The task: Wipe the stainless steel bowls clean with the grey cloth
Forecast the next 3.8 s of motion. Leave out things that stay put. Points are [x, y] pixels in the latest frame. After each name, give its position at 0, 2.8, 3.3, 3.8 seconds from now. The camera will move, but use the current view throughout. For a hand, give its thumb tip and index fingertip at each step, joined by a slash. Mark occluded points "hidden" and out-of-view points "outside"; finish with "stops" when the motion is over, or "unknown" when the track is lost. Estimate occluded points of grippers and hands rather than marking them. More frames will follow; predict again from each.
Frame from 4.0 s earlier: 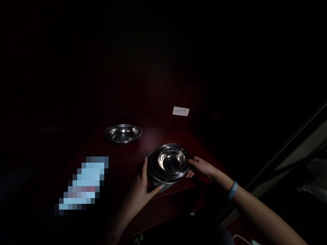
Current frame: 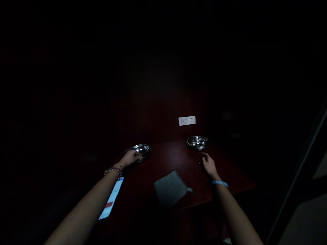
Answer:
stainless steel bowl: [138, 152] [168, 175] [169, 173] [164, 171]
grey cloth: [171, 189] [182, 171] [185, 168] [182, 167]
left hand: [146, 157]/[142, 158] [157, 174]/[156, 167] [157, 175]/[155, 163] [147, 177]/[147, 166]
right hand: [203, 157]/[200, 154] [181, 178]/[181, 172] [187, 170]/[189, 163] [177, 168]/[179, 171]

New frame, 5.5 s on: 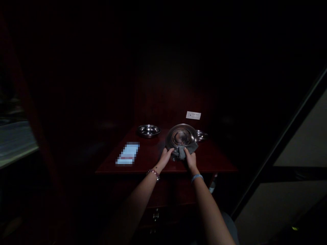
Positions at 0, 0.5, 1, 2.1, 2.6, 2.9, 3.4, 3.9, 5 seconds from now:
left hand: [173, 148]/[173, 146] [179, 151]/[179, 147] [177, 151]/[177, 152] unknown

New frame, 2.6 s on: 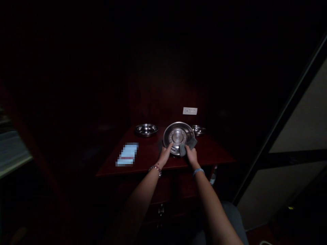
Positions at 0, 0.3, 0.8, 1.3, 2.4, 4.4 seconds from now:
left hand: [173, 144]/[172, 140] [179, 149]/[174, 140] [177, 147]/[173, 140] [178, 146]/[174, 141] [178, 148]/[176, 142] [177, 147]/[177, 145]

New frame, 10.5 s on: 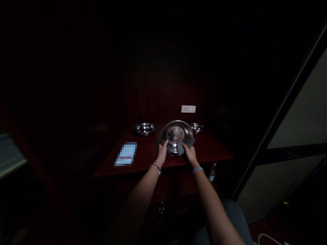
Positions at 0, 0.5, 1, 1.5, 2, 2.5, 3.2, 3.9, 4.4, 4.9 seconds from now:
left hand: [167, 141]/[167, 138] [179, 146]/[177, 141] [170, 143]/[170, 140] [173, 141]/[171, 138] [176, 145]/[175, 142] [175, 145]/[174, 142] [175, 146]/[175, 143] [175, 145]/[174, 142] [174, 143]/[173, 142] [175, 146]/[174, 144]

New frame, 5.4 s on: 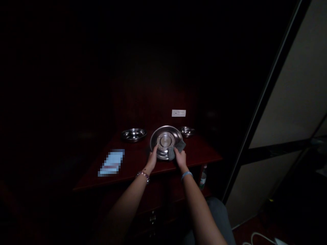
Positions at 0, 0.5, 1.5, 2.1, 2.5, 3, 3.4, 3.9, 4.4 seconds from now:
left hand: [158, 145]/[159, 144] [166, 151]/[165, 147] unknown

